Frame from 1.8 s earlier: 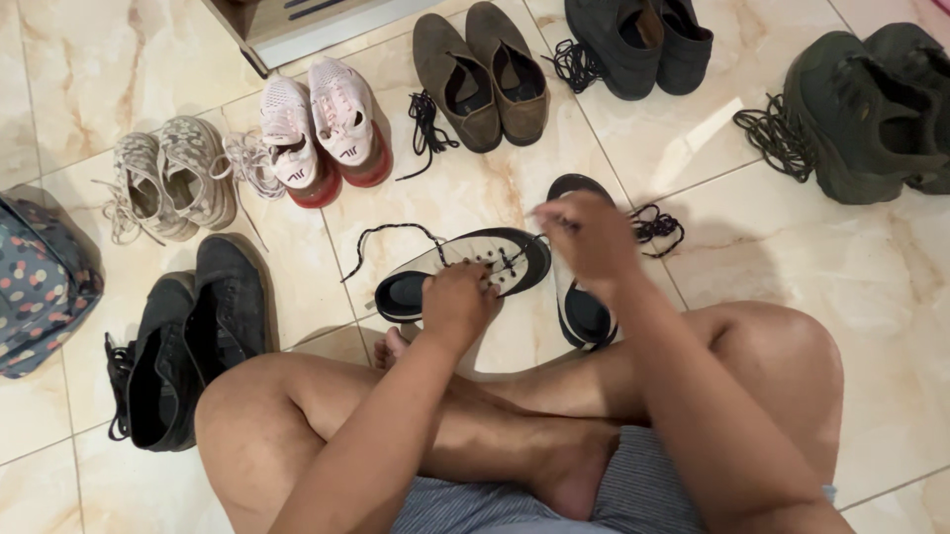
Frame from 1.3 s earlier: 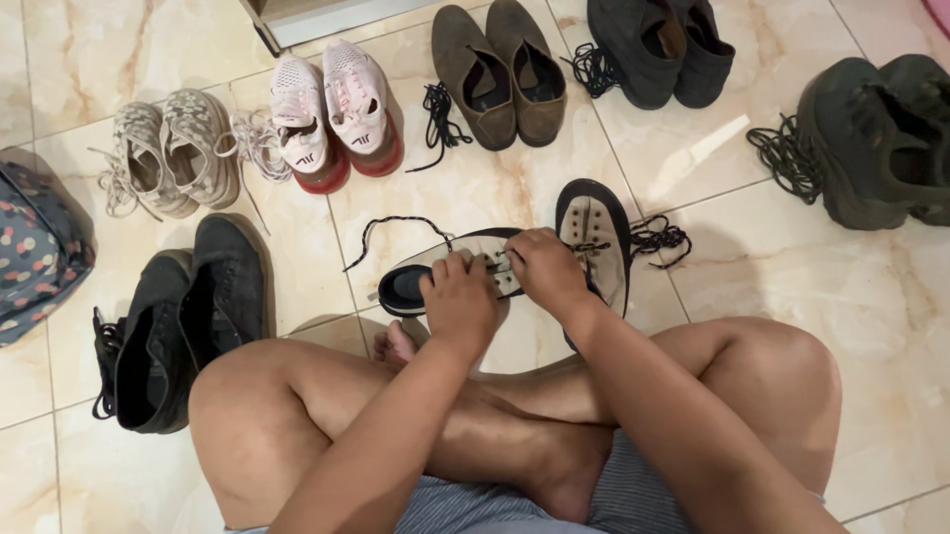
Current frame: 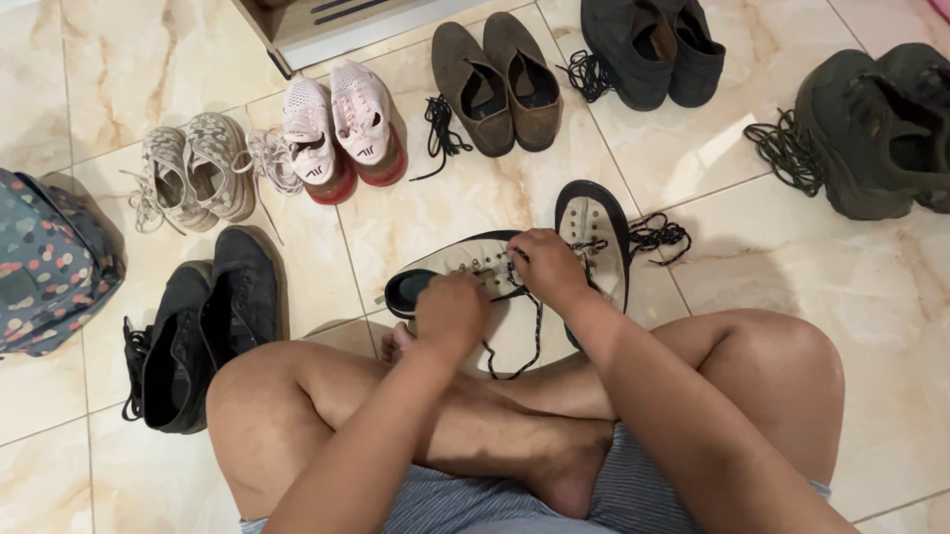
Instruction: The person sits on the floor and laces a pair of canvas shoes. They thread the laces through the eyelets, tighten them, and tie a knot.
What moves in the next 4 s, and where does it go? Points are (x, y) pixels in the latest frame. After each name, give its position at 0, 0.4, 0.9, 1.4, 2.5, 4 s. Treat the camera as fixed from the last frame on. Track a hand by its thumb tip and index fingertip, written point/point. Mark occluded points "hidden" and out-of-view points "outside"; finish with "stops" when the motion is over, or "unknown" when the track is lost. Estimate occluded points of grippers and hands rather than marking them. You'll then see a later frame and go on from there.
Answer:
black shoelace: (514, 297) (513, 305) (508, 309) (507, 310) (471, 271) (495, 274)
left hand: (480, 295)/(469, 299) (444, 282)/(432, 294) (455, 266)/(450, 259) (482, 264)/(490, 268) (375, 277)/(374, 273) (508, 308)/(506, 311)
right hand: (512, 253)/(511, 250) (510, 256)/(507, 255) (513, 261)/(508, 258) (516, 263)/(507, 259) (517, 271)/(514, 248) (555, 258)/(553, 252)

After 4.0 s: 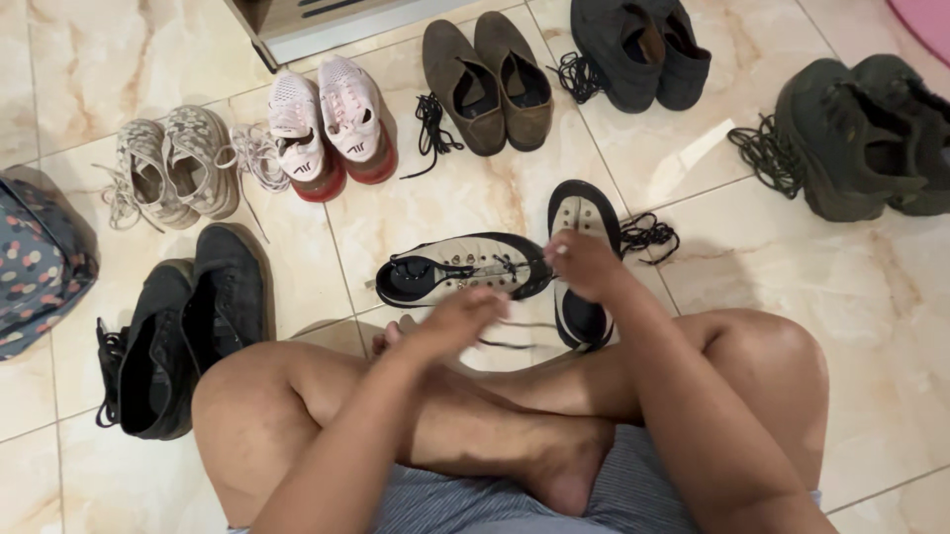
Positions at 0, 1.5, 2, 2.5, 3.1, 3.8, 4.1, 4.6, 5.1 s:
black shoelace: (490, 276) (509, 265) (506, 265) (508, 273) (510, 278) (417, 286) (415, 277) (409, 270) (401, 277)
left hand: (504, 310)/(501, 313) (497, 288)/(498, 273) (506, 287)/(504, 277) (496, 286)/(513, 287) (491, 299)/(490, 289) (216, 280)/(216, 281) (211, 262)/(208, 267) (220, 235)/(216, 238) (187, 275)/(178, 279)
right hand: (550, 260)/(547, 254) (527, 276)/(523, 270) (523, 282)/(527, 285) (516, 299)/(519, 293) (528, 262)/(529, 255) (528, 269)/(521, 263) (517, 303)/(509, 269) (522, 302)/(510, 292) (501, 326)/(496, 286)

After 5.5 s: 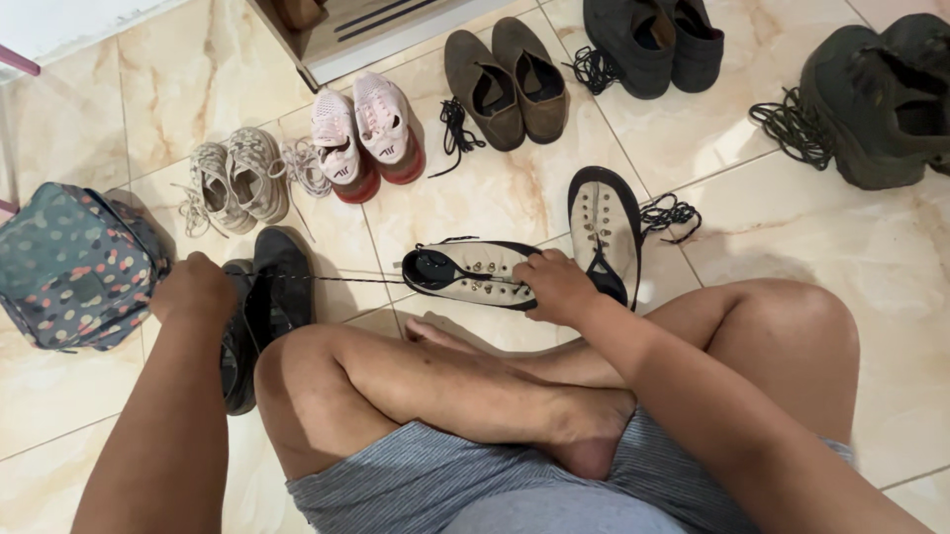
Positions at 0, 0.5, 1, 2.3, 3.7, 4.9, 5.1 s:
beige canvas shoe with black trim: (479, 273) (481, 272) (486, 272) (497, 275) (495, 287) (510, 281) (516, 284)
black shoelace: (419, 279) (423, 277) (484, 274) (497, 274) (493, 285) (479, 282) (489, 228)
left hand: (211, 278)/(202, 275) (217, 277)/(205, 275) (455, 262)/(446, 267) (465, 287)/(481, 275) (458, 300)/(463, 294) (462, 275)/(464, 270) (441, 239)/(439, 234)
right hand: (532, 315)/(518, 278) (532, 302)/(523, 264) (538, 294)/(529, 254) (540, 317)/(534, 248) (551, 318)/(533, 250) (507, 307)/(498, 288) (550, 224)/(539, 226)

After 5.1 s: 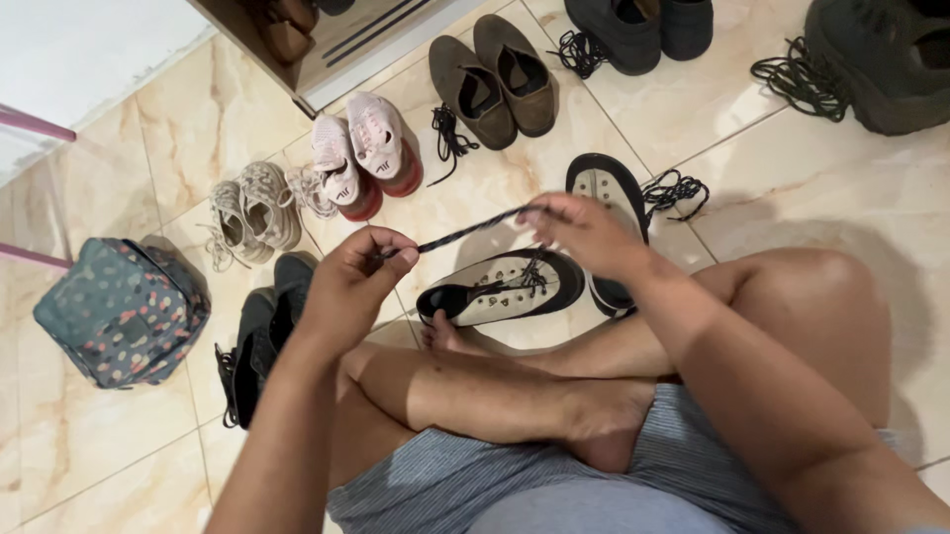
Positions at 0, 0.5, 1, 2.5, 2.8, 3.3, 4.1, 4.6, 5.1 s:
beige canvas shoe with black trim: (500, 289) (510, 282) (499, 283) (480, 289) (481, 289) (478, 287) (481, 288) (485, 285) (482, 292)
black shoelace: (463, 237) (581, 247) (581, 251) (520, 282) (520, 282) (510, 285) (510, 297) (512, 298) (471, 295)
left hand: (412, 256)/(412, 250) (498, 305)/(493, 298) (490, 298)/(476, 305) (508, 312)/(504, 300) (507, 312)/(505, 298) (506, 314)/(508, 297) (502, 292)/(507, 292) (508, 310)/(512, 302) (398, 289)/(394, 283)
right hand: (528, 224)/(518, 227) (646, 143)/(637, 146) (647, 149)/(646, 164) (521, 305)/(525, 307) (524, 310)/(531, 312) (514, 310)/(525, 307) (514, 322)/(509, 293) (515, 316)/(516, 299) (525, 327)/(515, 295)

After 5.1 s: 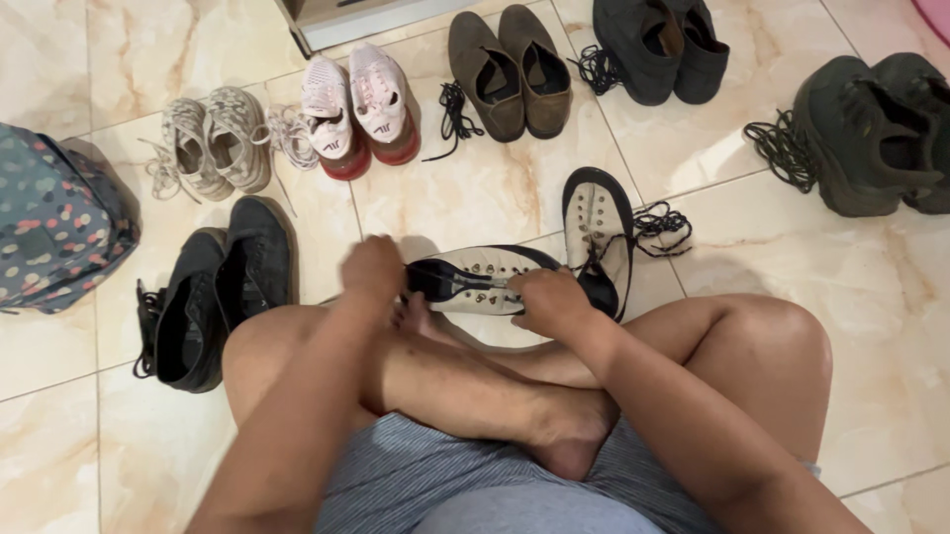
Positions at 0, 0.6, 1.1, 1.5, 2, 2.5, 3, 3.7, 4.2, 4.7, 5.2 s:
black shoelace: (463, 282) (431, 287) (427, 289) (421, 262) (484, 275) (524, 220) (531, 239) (516, 264) (515, 259) (510, 272) (508, 276)
left hand: (391, 261)/(386, 254) (275, 293)/(273, 303) (248, 320)/(250, 308) (256, 184)/(263, 184) (443, 232)/(430, 209) (516, 220)/(523, 228) (467, 277)/(465, 279) (474, 267)/(474, 262) (488, 273)/(485, 261) (495, 268)/(504, 273) (503, 278)/(502, 287)
right hand: (518, 323)/(514, 290) (521, 319)/(517, 276) (518, 308)/(517, 275) (521, 303)/(519, 270) (546, 256)/(545, 234) (652, 174)/(634, 168) (639, 169)/(629, 164) (527, 243)/(532, 232) (523, 247)/(522, 241) (523, 255)/(520, 251) (524, 261)/(519, 262)

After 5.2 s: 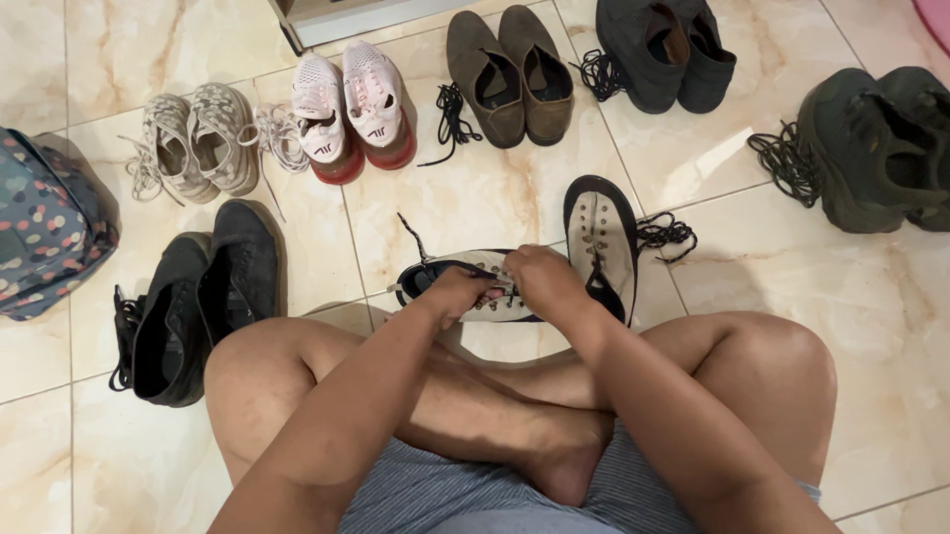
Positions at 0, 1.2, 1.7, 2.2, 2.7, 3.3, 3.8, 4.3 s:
black shoelace: (502, 285) (425, 281) (470, 280) (500, 281) (537, 269) (512, 290) (502, 303) (501, 310)
left hand: (496, 286)/(495, 295) (227, 282)/(225, 281) (450, 282)/(449, 278) (489, 297)/(488, 293) (508, 310)/(507, 307) (493, 301)/(494, 300) (498, 308)/(491, 305) (484, 314)/(487, 307)
right hand: (518, 270)/(513, 271) (524, 288)/(510, 268) (496, 302)/(495, 296) (510, 271)/(507, 268) (690, 156)/(665, 145) (524, 276)/(520, 276) (506, 292)/(506, 294) (509, 298)/(502, 300)

